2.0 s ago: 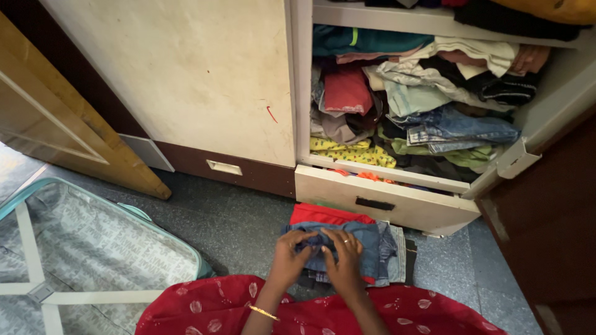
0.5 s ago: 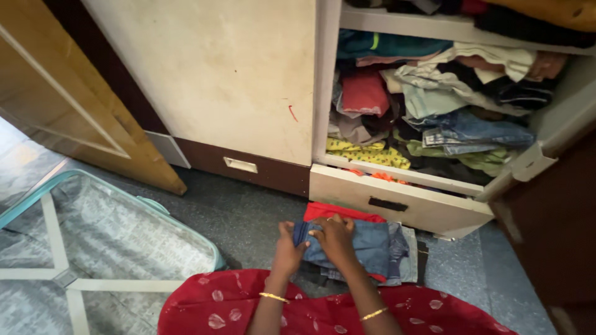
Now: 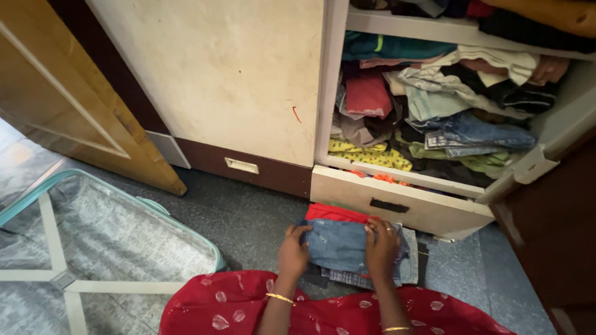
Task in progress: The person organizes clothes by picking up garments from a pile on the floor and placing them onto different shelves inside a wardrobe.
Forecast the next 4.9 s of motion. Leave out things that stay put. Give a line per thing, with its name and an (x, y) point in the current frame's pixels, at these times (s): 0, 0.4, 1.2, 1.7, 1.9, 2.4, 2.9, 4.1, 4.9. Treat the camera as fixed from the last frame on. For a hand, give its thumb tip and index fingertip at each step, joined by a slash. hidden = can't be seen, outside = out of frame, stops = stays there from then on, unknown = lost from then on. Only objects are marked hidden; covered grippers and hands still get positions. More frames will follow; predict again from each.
left hand: (307, 245)/(309, 228) (300, 247)/(307, 227) (298, 238)/(305, 230) (301, 240)/(306, 235) (302, 241)/(307, 236) (324, 242)/(327, 223) (312, 236)/(302, 226) (325, 246)/(320, 218) (324, 257)/(314, 214)
right hand: (367, 227)/(369, 220) (360, 234)/(363, 219) (351, 231)/(355, 225) (347, 234)/(347, 225) (350, 235)/(349, 227) (371, 229)/(369, 225) (359, 232)/(362, 225) (332, 246)/(341, 223) (386, 251)/(400, 232)

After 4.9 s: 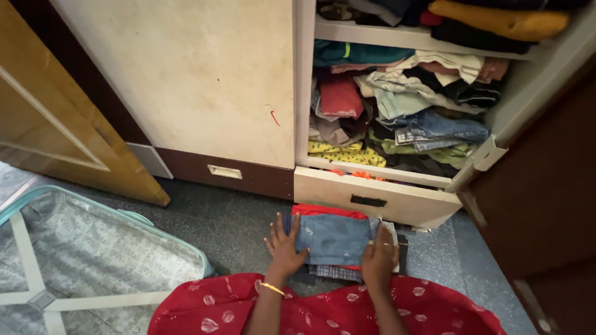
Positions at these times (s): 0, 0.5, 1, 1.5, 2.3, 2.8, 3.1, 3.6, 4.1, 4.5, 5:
left hand: (310, 254)/(298, 214) (355, 265)/(359, 250) (365, 268)/(371, 255) (368, 277)/(370, 258) (367, 270)/(370, 263) (372, 265)/(369, 260) (367, 267)/(368, 260) (368, 268)/(367, 258) (340, 239)/(340, 236) (334, 249)/(332, 235) (336, 252)/(319, 224)
right hand: (369, 243)/(379, 224) (378, 226)/(377, 219) (371, 225)/(367, 217) (371, 216)/(370, 215) (366, 229)/(368, 225) (370, 219)/(373, 220) (373, 218)/(373, 219) (373, 217)/(373, 216) (373, 222)/(374, 216) (343, 244)/(348, 224) (340, 252)/(351, 216)

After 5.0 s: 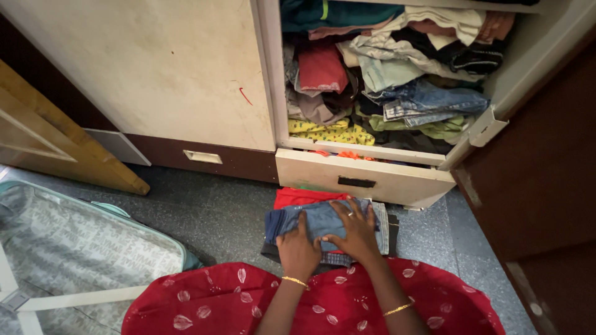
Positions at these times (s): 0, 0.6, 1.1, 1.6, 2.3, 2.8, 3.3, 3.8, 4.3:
left hand: (319, 240)/(300, 211) (311, 237)/(287, 218) (306, 231)/(305, 214) (309, 228)/(299, 205) (321, 238)/(295, 205) (324, 245)/(295, 204) (324, 247)/(295, 204) (329, 215)/(327, 207) (347, 208)/(344, 202)
right hand: (322, 240)/(333, 202) (342, 226)/(358, 201) (323, 230)/(322, 212) (322, 229)/(332, 205) (367, 235)/(368, 213) (351, 227)/(349, 215) (336, 241)/(350, 206) (344, 235)/(345, 230) (336, 247)/(339, 246)

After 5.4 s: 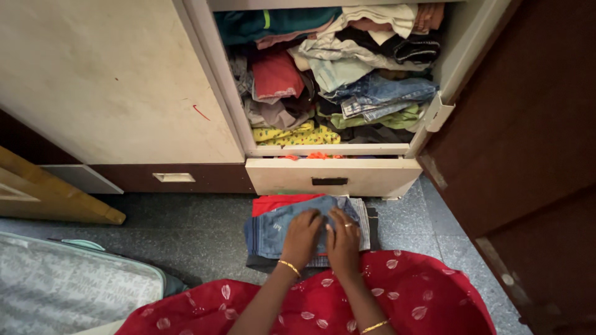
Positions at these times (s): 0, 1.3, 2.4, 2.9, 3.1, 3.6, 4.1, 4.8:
blue denim shorts: (296, 226) (295, 227) (306, 232) (295, 227) (297, 227) (302, 228) (322, 239) (297, 224)
red garment with green panel: (283, 202) (283, 202) (271, 222) (250, 222) stops
left hand: (320, 227)/(323, 215) (264, 225)/(237, 219) (284, 255)/(283, 237) (268, 238)/(246, 235) (270, 240)/(260, 231) (269, 250)/(269, 237) (302, 280)/(303, 272) (254, 222)/(245, 219)
right hand: (333, 225)/(333, 214) (307, 234)/(318, 211) (314, 242)/(315, 221) (303, 238)/(311, 216) (303, 238)/(310, 216) (305, 239)/(312, 218) (322, 236)/(332, 217) (323, 224)/(348, 204)

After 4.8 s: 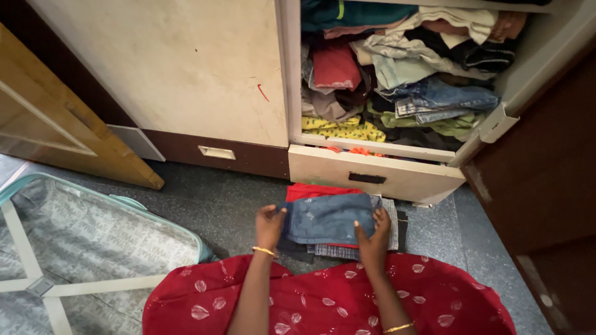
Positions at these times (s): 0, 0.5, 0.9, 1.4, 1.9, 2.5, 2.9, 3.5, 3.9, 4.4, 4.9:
blue denim shorts: (328, 219) (328, 217) (359, 221) (338, 224) (338, 220) (340, 217) (329, 215) (332, 212) (336, 211) (329, 211) (328, 216)
red garment with green panel: (319, 191) (320, 189) (334, 203) (344, 215) (340, 207) (302, 202) (311, 185) (313, 185) (322, 187) (316, 184) (309, 184)
left hand: (285, 211)/(276, 206) (300, 211)/(297, 208) (332, 230)/(339, 226) (298, 221)/(286, 220) (298, 215)/(299, 218) (285, 216)/(296, 216) (286, 216)/(297, 216) (291, 214)/(303, 213) (291, 213)/(305, 211) (269, 205)/(295, 201) (262, 205)/(291, 199)
right hand: (355, 222)/(383, 206) (327, 236)/(342, 211) (341, 235)/(357, 218) (361, 228)/(366, 220) (369, 223)/(364, 212) (314, 232)/(314, 218) (302, 239)/(316, 209) (316, 232)/(326, 203) (304, 219)/(309, 211) (302, 212)/(318, 193) (295, 221)/(299, 199)

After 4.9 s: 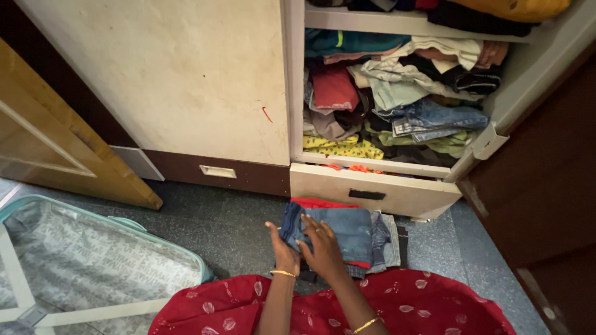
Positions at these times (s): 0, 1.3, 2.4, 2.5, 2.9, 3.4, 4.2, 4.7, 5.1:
blue denim shorts: (332, 233) (325, 235) (324, 242) (319, 242) (313, 230) (340, 240) (347, 141) (345, 149) (345, 143)
red garment with green panel: (323, 203) (322, 206) (319, 211) (310, 207) (291, 196) (315, 211) (343, 112) (340, 123) (343, 123)
left hand: (267, 224)/(295, 216) (292, 231)/(294, 228) (296, 230)/(299, 229) (293, 230)/(299, 229) (269, 237)/(282, 224) (311, 234)/(309, 224) (318, 135)/(307, 109) (313, 124)/(306, 117) (312, 122)/(311, 120)
right hand: (301, 238)/(304, 216) (330, 252)/(329, 235) (343, 254)/(346, 230) (330, 255)/(331, 226) (346, 237)/(333, 211) (373, 236)/(379, 222) (368, 147)/(367, 133) (367, 146)/(366, 151) (368, 152)/(367, 151)

